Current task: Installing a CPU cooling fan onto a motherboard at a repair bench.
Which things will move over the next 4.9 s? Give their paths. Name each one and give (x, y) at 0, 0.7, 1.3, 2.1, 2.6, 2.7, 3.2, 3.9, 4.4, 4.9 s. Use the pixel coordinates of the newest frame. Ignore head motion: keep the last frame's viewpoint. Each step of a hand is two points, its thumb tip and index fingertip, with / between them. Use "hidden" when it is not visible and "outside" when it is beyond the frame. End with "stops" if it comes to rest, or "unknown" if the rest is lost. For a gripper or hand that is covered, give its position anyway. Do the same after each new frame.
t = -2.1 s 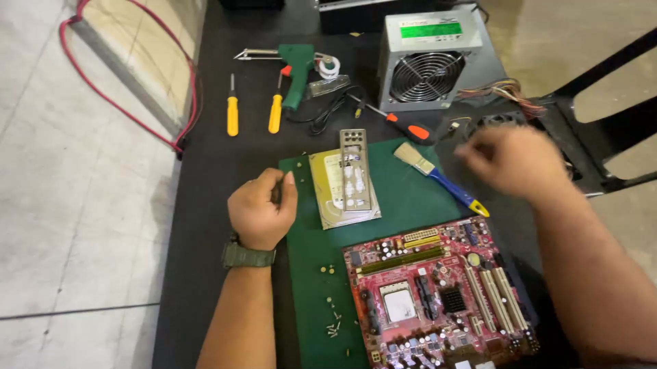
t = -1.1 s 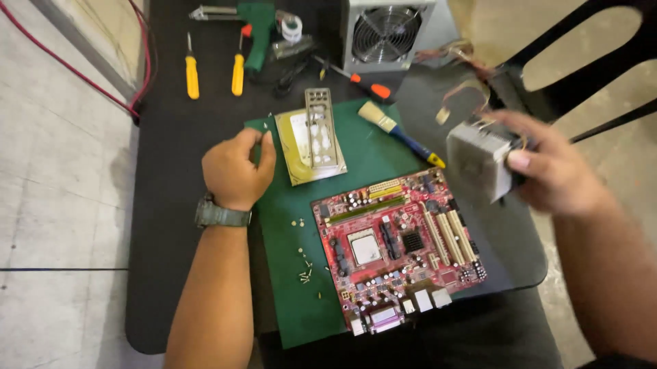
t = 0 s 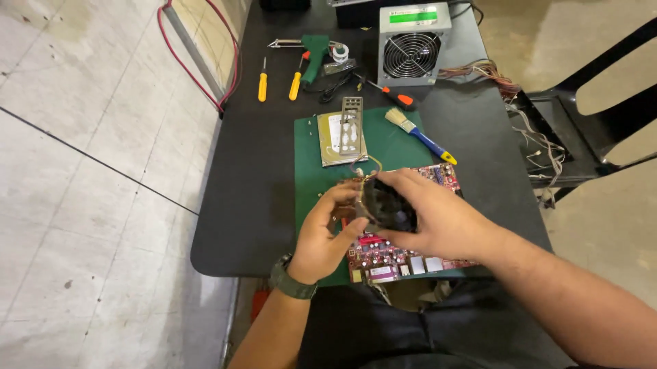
black CPU cooling fan with heatsink and cable: (387, 205) (388, 203) (372, 216) (375, 215) (379, 209) (381, 207) (348, 209) (356, 220) (384, 186) (380, 194)
left hand: (369, 219)/(361, 192) (345, 205)/(331, 206) (351, 283)/(353, 273) (325, 250)/(323, 247) (330, 226)/(333, 207) (367, 251)/(351, 195) (306, 207)/(348, 194) (320, 199)/(355, 193) (334, 180)/(362, 200) (375, 227)/(360, 183)
right hand: (381, 240)/(375, 181) (387, 233)/(377, 180) (386, 242)/(365, 199) (383, 240)/(366, 197) (377, 236)/(365, 181) (378, 229)/(372, 175) (385, 211)/(376, 184) (375, 258)/(372, 185) (404, 215)/(392, 178) (407, 214)/(390, 182)

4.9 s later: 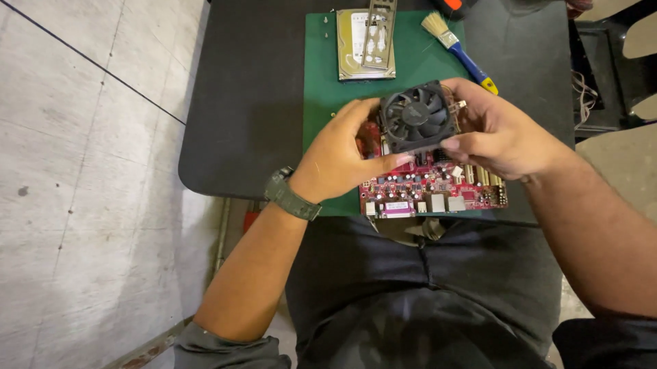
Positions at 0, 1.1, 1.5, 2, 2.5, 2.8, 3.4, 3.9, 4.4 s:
black CPU cooling fan with heatsink and cable: (416, 118) (394, 118) (399, 137) (394, 148) (400, 140) (408, 140) (401, 144) (405, 142) (398, 140)
left hand: (407, 157)/(393, 102) (387, 125)/(382, 107) (390, 114)/(402, 108) (390, 120)/(404, 110) (403, 110)/(398, 129) (402, 123)/(390, 130) (409, 120)/(361, 134) (412, 116)/(368, 133) (408, 119)/(367, 134)
right hand: (445, 146)/(429, 104) (431, 163)/(426, 121) (449, 135)/(427, 131) (440, 156)/(437, 163) (453, 137)/(450, 158) (441, 144)/(443, 155) (440, 137)/(445, 150) (445, 133)/(445, 144) (441, 128)/(442, 140)

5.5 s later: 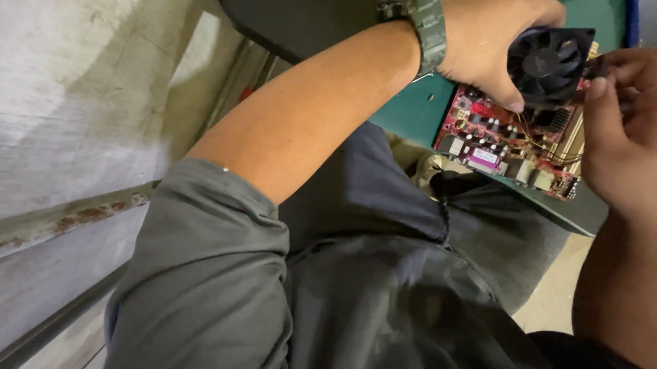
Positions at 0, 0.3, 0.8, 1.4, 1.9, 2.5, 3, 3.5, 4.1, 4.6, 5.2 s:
black CPU cooling fan with heatsink and cable: (546, 65) (551, 66) (547, 82) (542, 86) (527, 79) (532, 77) (538, 76) (527, 73) stops
left hand: (521, 113)/(546, 41) (524, 115)/(561, 18) (514, 116)/(536, 50) (508, 99)/(514, 50) (496, 109)/(511, 51) (501, 106)/(514, 50) (519, 113)/(563, 46) (483, 52)/(493, 47) (481, 73)/(481, 65) (479, 53)/(489, 51) (463, 66)/(489, 54)
right hand: (604, 77)/(611, 79) (609, 83)/(608, 78) (589, 100)/(587, 105) (577, 95)/(574, 112) (568, 97)/(568, 114) (572, 102)/(571, 118) (584, 88)/(579, 111) (577, 105)/(581, 81) (555, 108)/(564, 75) (560, 105)/(562, 82) (568, 107)/(569, 75)

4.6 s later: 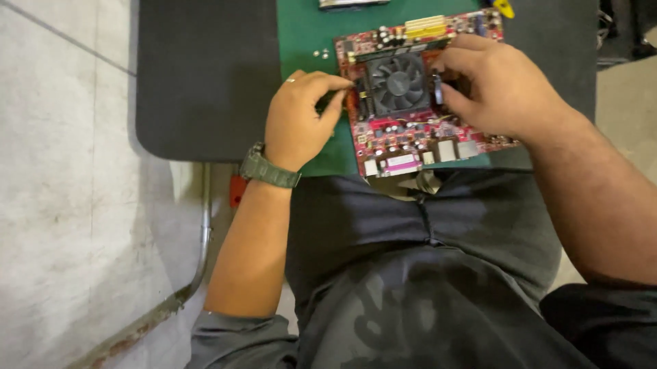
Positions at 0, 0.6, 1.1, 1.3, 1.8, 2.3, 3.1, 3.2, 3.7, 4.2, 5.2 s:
left hand: (345, 92)/(354, 85) (346, 103)/(355, 88) (338, 97)/(362, 83) (345, 100)/(362, 91) (342, 99)/(361, 90) (342, 97)/(360, 90) (353, 94)/(358, 95) (346, 98)/(363, 90) (343, 101)/(360, 91) (353, 103)/(362, 89) (398, 108)/(376, 40)
right hand: (447, 88)/(437, 69) (458, 83)/(442, 59) (454, 85)/(441, 63) (452, 86)/(440, 66) (446, 85)/(440, 75) (443, 85)/(439, 76) (437, 68)/(443, 66) (435, 67)/(443, 69) (435, 67)/(439, 64) (428, 52)/(450, 75) (484, 176)/(466, 174)

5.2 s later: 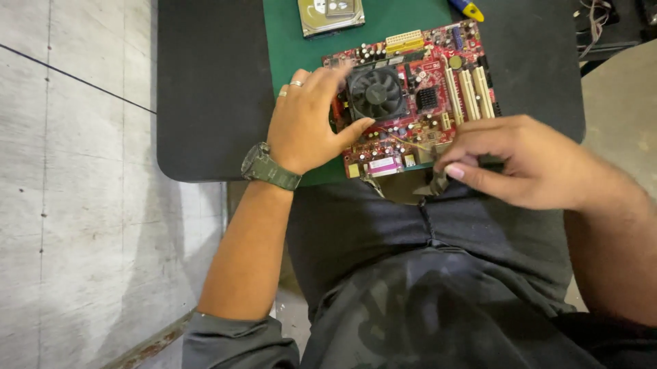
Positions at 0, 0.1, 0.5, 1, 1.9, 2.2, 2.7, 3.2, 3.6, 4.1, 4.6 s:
left hand: (374, 119)/(349, 63) (373, 119)/(350, 72) (375, 123)/(349, 73) (443, 211)/(439, 192) (406, 137)/(394, 138) (346, 99)/(344, 109) (336, 86)/(334, 93) (340, 84)/(340, 93) (383, 141)/(374, 145) (402, 150)/(400, 146) (407, 145)/(403, 138)
right hand: (452, 173)/(438, 173) (454, 182)/(437, 178) (467, 185)/(452, 187) (482, 175)/(470, 179) (439, 118)/(418, 114) (408, 48)/(393, 38) (398, 54)/(386, 55) (410, 53)/(408, 47) (433, 120)/(424, 119) (421, 131)/(416, 122) (427, 123)/(416, 125)

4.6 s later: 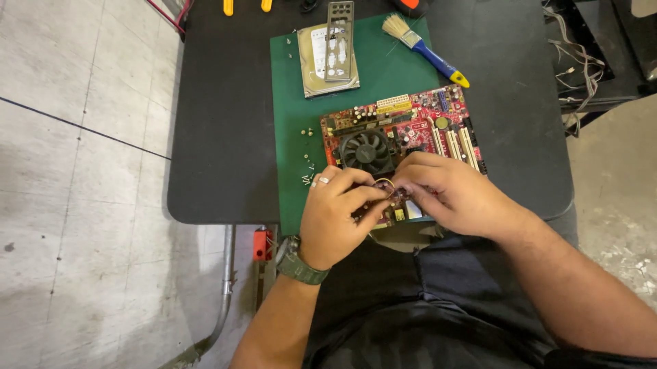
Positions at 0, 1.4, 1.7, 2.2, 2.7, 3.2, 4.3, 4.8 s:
left hand: (389, 203)/(385, 196) (374, 189)/(372, 187) (371, 190)/(370, 187) (370, 190)/(369, 187) (380, 200)/(374, 182) (367, 190)/(367, 188) (342, 190)/(331, 197) (336, 183)/(324, 196)
right hand: (405, 186)/(396, 186) (458, 167)/(444, 158) (402, 180)/(390, 160) (393, 189)/(391, 185) (385, 190)/(385, 196) (384, 195)/(387, 189) (389, 193)/(402, 199) (374, 187)/(384, 192)

